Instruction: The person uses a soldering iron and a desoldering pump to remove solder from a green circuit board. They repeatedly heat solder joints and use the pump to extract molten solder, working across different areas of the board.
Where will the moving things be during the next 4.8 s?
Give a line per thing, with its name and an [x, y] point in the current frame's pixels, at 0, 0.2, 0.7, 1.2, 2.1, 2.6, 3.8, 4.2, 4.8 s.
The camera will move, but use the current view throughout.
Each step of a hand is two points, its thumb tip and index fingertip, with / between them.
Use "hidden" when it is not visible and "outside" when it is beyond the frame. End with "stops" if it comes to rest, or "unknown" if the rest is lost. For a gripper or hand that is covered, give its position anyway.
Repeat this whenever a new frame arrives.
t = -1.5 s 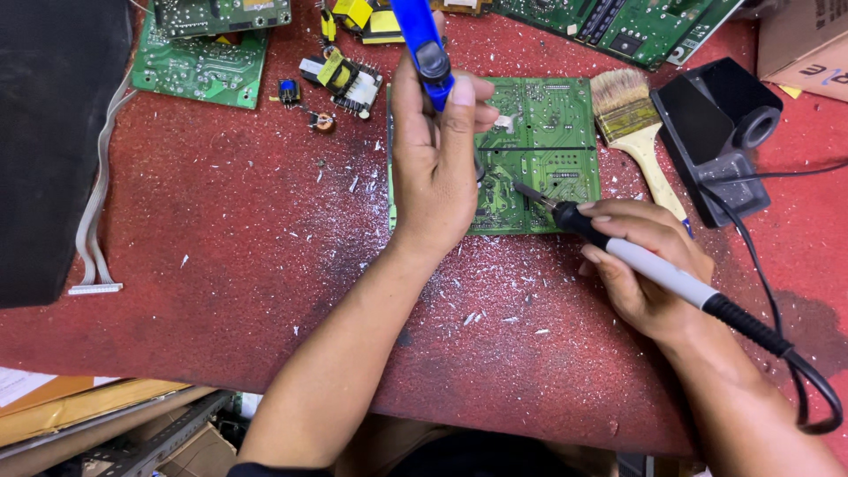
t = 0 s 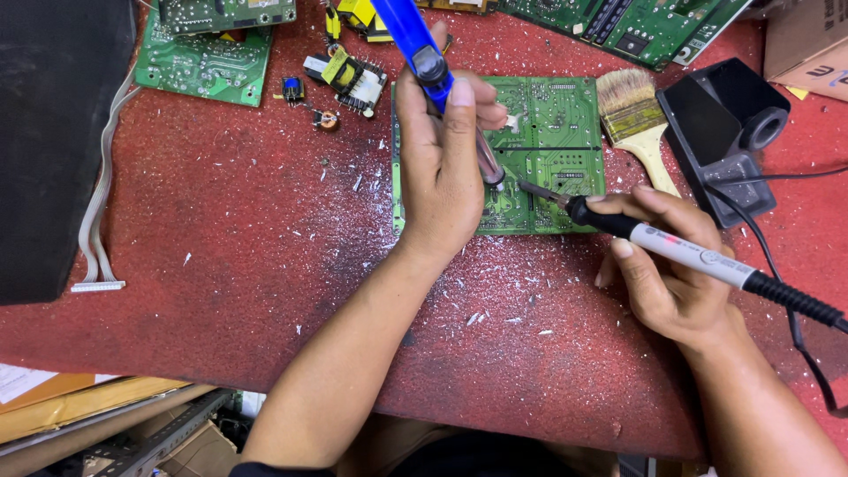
blue desoldering pump: [436, 82] [436, 83] [435, 84] [439, 90] [458, 103] [419, 106] [408, 91] [417, 74] [431, 73]
grey and black soldering iron: [662, 244] [662, 245] [655, 250] [654, 250] [689, 219] [728, 193] [685, 198] stops
left hand: [458, 92]/[438, 36] [455, 93]/[439, 40] [460, 94]/[441, 44] [462, 100]/[441, 48] [477, 113]/[464, 62] [338, 80]/[460, 99] [389, 75]/[419, 41] [408, 57]/[418, 17] [417, 69]/[444, 20]
right hand: [623, 244]/[643, 192] [621, 245]/[638, 194] [616, 250]/[630, 206] [617, 251]/[629, 208] [655, 224]/[672, 193] [713, 191]/[714, 175] [663, 192]/[664, 176] [664, 190]/[667, 176] [658, 195]/[664, 179]

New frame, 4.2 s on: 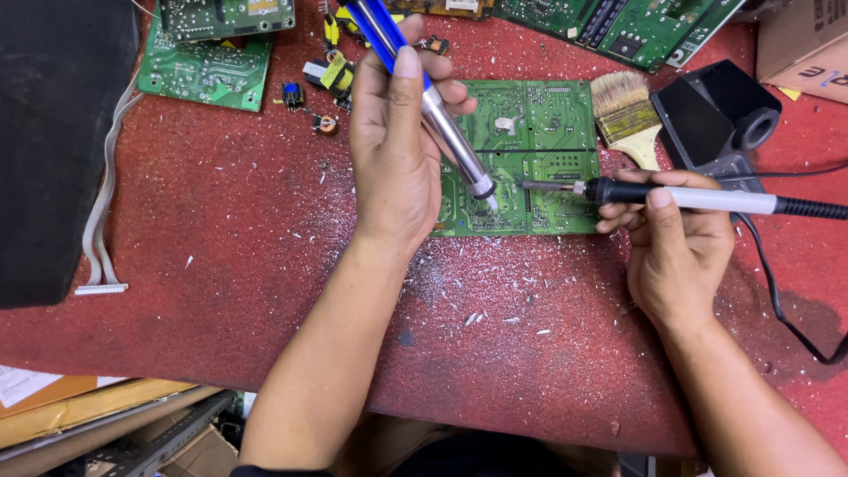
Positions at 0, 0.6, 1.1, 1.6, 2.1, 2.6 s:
blue desoldering pump: [413, 80] [426, 79] [435, 74] [399, 120] [394, 108] [409, 106]
grey and black soldering iron: [680, 197] [681, 198] [678, 194] [680, 195] [680, 194] [682, 176]
left hand: [404, 64]/[413, 24] [413, 75]/[439, 28] [454, 82]/[464, 40] [348, 82]/[429, 155] [358, 76]/[416, 57] [378, 75]/[451, 89]
right hand: [658, 191]/[660, 177] [652, 196]/[657, 181] [651, 191]/[653, 176] [653, 190]/[657, 177] [654, 188]/[656, 176] [653, 172]/[653, 162]

